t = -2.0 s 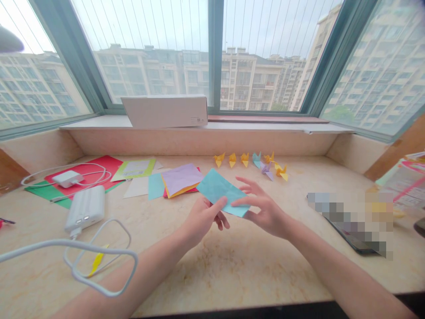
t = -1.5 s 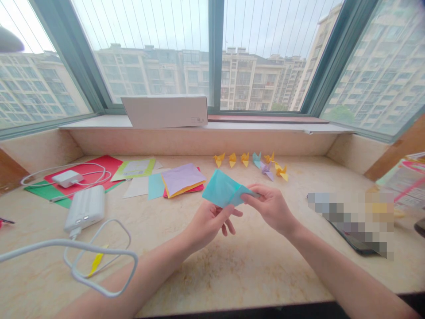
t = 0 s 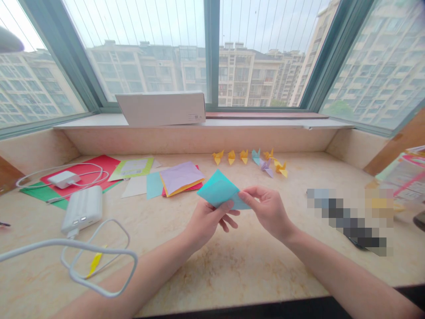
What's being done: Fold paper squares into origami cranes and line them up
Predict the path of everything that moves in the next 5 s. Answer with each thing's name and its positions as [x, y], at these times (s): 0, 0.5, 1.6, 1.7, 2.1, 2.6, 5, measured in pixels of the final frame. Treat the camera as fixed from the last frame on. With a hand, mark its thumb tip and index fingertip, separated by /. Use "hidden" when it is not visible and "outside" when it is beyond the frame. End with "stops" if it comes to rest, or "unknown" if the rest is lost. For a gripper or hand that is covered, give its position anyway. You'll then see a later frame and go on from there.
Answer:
turquoise origami paper: [222, 191] [225, 190] [222, 186] [224, 185] [238, 191] [229, 186] [220, 177]
left hand: [236, 202]/[237, 203] [234, 201]/[239, 204] [233, 197]/[234, 207] [231, 196]/[232, 208] [224, 191]/[231, 198] [226, 193]/[223, 179] [224, 188]/[221, 200]

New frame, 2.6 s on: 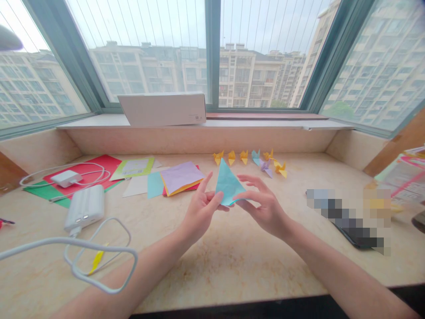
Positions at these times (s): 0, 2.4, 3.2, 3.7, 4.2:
turquoise origami paper: [228, 185] [220, 177] [222, 178] stops
left hand: [226, 192]/[223, 178] [223, 187]/[221, 200] stops

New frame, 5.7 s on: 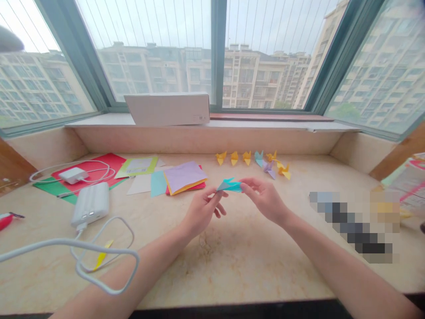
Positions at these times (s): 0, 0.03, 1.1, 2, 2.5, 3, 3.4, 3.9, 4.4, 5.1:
turquoise origami paper: [230, 185] [231, 187] [232, 191] [228, 195] [227, 197] [226, 198] [224, 202] [238, 199] [230, 200] [232, 200]
left hand: [226, 191]/[229, 196] [226, 190]/[228, 196] [228, 191]/[227, 196] [234, 199]/[228, 194] [230, 200]/[227, 193] [223, 203]/[224, 193] [221, 204]/[223, 183] [235, 211]/[228, 176] [224, 189]/[222, 195] [230, 193]/[231, 198]
right hand: [240, 186]/[236, 184] [239, 187]/[236, 185] [240, 187]/[229, 186] [230, 200]/[225, 190] [232, 204]/[229, 188] [233, 201]/[228, 190] [234, 205]/[225, 197] [244, 195]/[237, 191] [242, 188]/[235, 178] [236, 191]/[230, 194]

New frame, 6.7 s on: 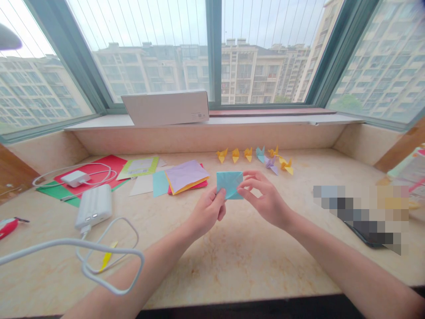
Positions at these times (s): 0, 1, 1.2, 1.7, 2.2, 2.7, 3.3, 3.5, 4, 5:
turquoise origami paper: [230, 184] [240, 183] [241, 182] [237, 192] [235, 196] [233, 196] [235, 195] [235, 194] [240, 198] [239, 188]
left hand: [228, 189]/[226, 202] [235, 194]/[238, 202] [236, 194]/[237, 202] [228, 189]/[225, 200] [229, 190]/[226, 198] [228, 188]/[225, 195] [229, 188]/[227, 195] [227, 188]/[223, 190] [229, 189]/[229, 191] [229, 187]/[223, 179]
right hand: [240, 191]/[237, 193] [247, 180]/[253, 170] [248, 180]/[253, 165] [239, 191]/[241, 176] [237, 194]/[241, 187] [240, 192]/[237, 186] [239, 195]/[238, 195] [235, 201]/[233, 196] [240, 195]/[238, 196] [241, 189]/[244, 176]

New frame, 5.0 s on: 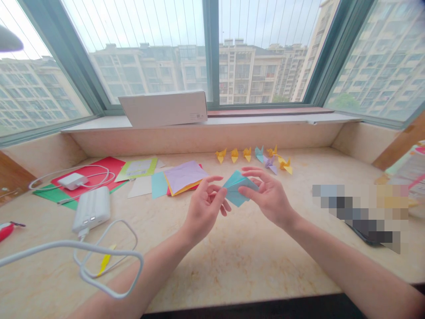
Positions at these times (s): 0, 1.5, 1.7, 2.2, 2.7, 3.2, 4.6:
turquoise origami paper: [238, 189] [236, 193] [236, 192] [228, 190] [227, 192] [227, 193] [230, 185]
left hand: [229, 188]/[222, 180] [239, 200]/[241, 206] [237, 199]/[241, 206] [233, 195]/[237, 205] [232, 194]/[232, 208] [231, 193]/[229, 207] [228, 189]/[229, 181]
right hand: [241, 190]/[243, 176] [239, 189]/[241, 190] [238, 189]/[243, 183] [242, 195]/[233, 187] [237, 197]/[233, 189] [236, 194]/[235, 201] [246, 189]/[233, 182]

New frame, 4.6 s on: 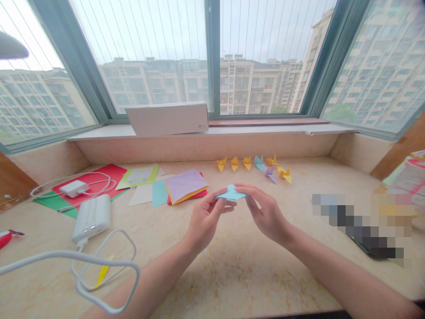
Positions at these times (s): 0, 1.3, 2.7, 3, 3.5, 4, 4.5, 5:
turquoise origami paper: [231, 194] [235, 190] [242, 204] [240, 200] [239, 205] [236, 198] [236, 198] [233, 194]
left hand: [228, 198]/[230, 190] [233, 203]/[225, 187] [233, 201]/[239, 216] [230, 198]/[233, 211] [238, 209]/[237, 223] [234, 205]/[236, 220] [234, 203]/[238, 217] [235, 204]/[239, 208]
right hand: [246, 198]/[234, 191] [242, 197]/[244, 193] [244, 203]/[244, 207] [248, 195]/[241, 194] [235, 205]/[236, 190] [237, 200]/[237, 198] [240, 196]/[239, 196] [239, 198]/[239, 185]

